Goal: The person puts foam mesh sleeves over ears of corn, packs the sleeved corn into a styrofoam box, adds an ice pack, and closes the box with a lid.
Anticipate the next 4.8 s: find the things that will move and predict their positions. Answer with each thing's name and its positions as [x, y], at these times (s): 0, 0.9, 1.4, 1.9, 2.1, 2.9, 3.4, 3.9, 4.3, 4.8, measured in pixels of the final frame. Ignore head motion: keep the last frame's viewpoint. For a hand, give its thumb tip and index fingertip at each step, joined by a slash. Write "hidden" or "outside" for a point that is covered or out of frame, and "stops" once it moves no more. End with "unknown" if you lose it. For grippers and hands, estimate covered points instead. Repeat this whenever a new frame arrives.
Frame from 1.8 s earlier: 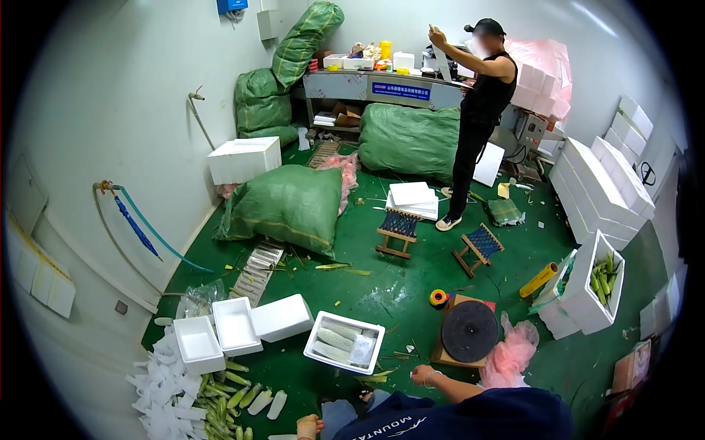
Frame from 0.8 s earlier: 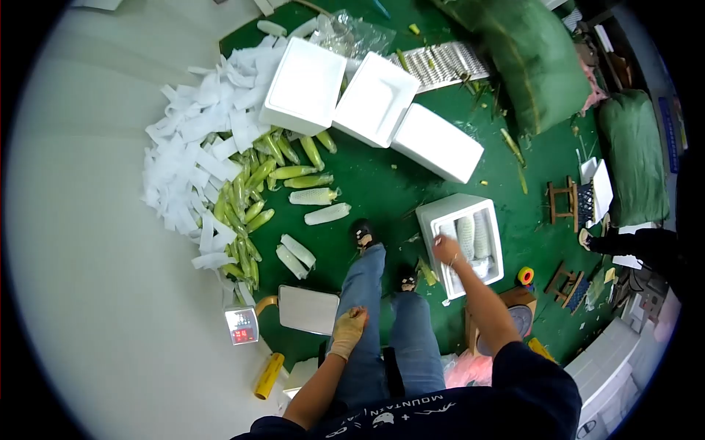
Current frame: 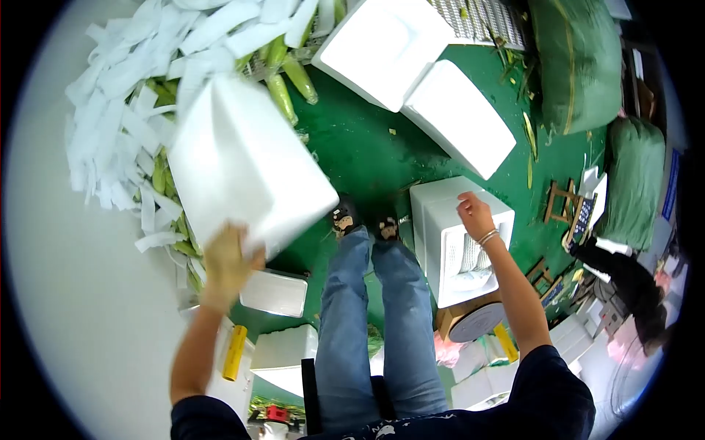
small white styrofoam box: [248, 167] [260, 303] [267, 298] hidden hidden hidden hidden hidden hidden hidden
small white styrofoam box: [460, 118] [460, 118] [454, 126] [618, 192] [618, 346] [512, 417] outside outside hidden hidden
left hand: [260, 248]/[246, 235] [307, 325]/[290, 322] [323, 312]/[326, 309] [362, 302]/[366, 297] [429, 298]/[435, 281] [507, 361]/[505, 340] [595, 299]/[585, 288] [592, 307]/[583, 300] [566, 312]/[560, 304] [527, 293]/[524, 287]
right hand: [462, 207]/[461, 199] [433, 200]/[425, 182] [449, 111]/[469, 86] [578, 289]/[585, 272] [541, 434]/[557, 422] [488, 409]/[502, 388] [456, 394]/[464, 378] [454, 390]/[460, 376] [499, 366]/[507, 350] unknown

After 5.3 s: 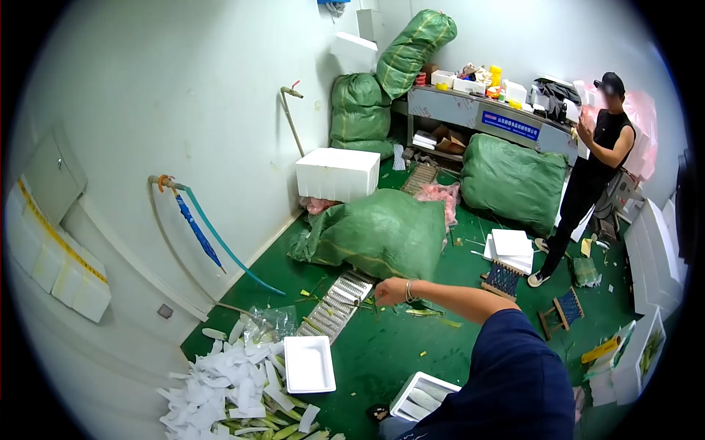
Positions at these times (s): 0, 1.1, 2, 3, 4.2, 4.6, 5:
small white styrofoam box: [352, 53] [352, 53] [352, 53] [325, 122] hidden hidden hidden
white styrofoam lid: hidden hidden hidden hidden [328, 125] [343, 155] [341, 164]
left hand: [332, 428]/[337, 427] outside [297, 272]/[301, 277] [249, 221]/[249, 223] [257, 191]/[258, 195] [257, 189]/[258, 194] [268, 186]/[268, 191]
right hand: [377, 304]/[380, 298] [433, 392]/[437, 393] [378, 230]/[379, 231] [322, 137]/[326, 138] [344, 89]/[348, 90] [340, 163]/[342, 158] [334, 170]/[334, 166]

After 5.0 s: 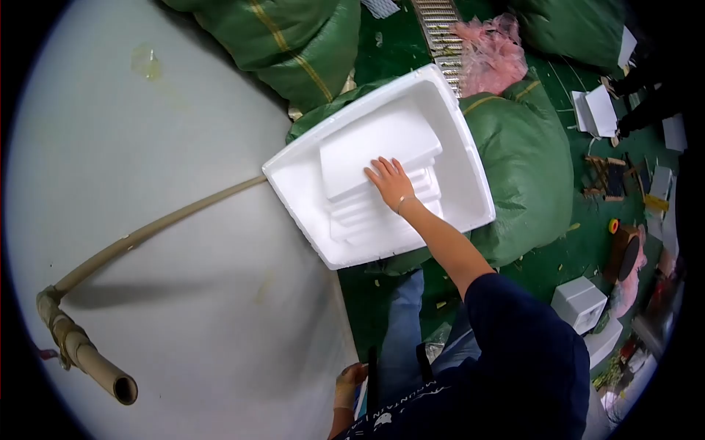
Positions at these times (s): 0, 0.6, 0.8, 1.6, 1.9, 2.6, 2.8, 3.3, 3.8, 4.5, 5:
large styrofoam box holding lids: [380, 170] [380, 170] [381, 159] [427, 20] [463, 33] stops
left hand: [358, 370]/[361, 367] [362, 325]/[365, 325] [365, 314]/[367, 315] [362, 339]/[363, 336] [389, 335]/[392, 334] [528, 326]/[519, 326] [558, 312]/[552, 313] [587, 299]/[585, 296] [613, 312]/[613, 312] [574, 386]/[573, 382] [559, 384]/[560, 381]
right hand: [383, 182]/[368, 168] [467, 221]/[495, 211] [459, 200]/[473, 203] [579, 103]/[572, 105] [490, 328]/[491, 327] [554, 362]/[551, 361] [520, 389]/[518, 389] unknown

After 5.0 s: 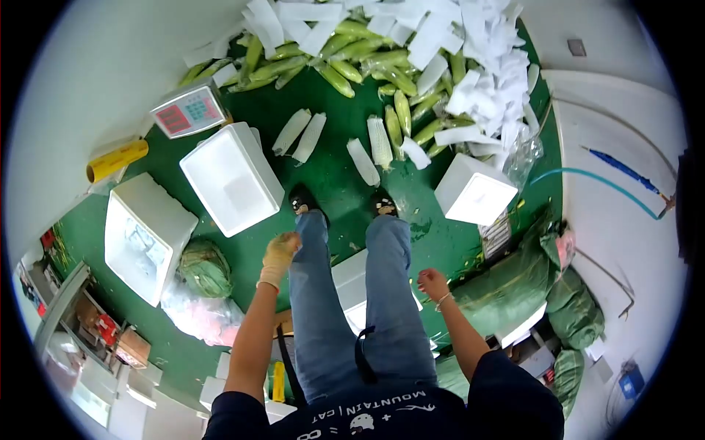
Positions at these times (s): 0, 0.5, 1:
white foam mesh sleeve: [415, 153] [410, 148] [378, 175]
left hand: [297, 237]/[300, 241] [329, 185]/[328, 185] [388, 138]/[390, 138]
right hand: [421, 275]/[421, 273] [413, 151]/[411, 139] [397, 148]/[395, 145]

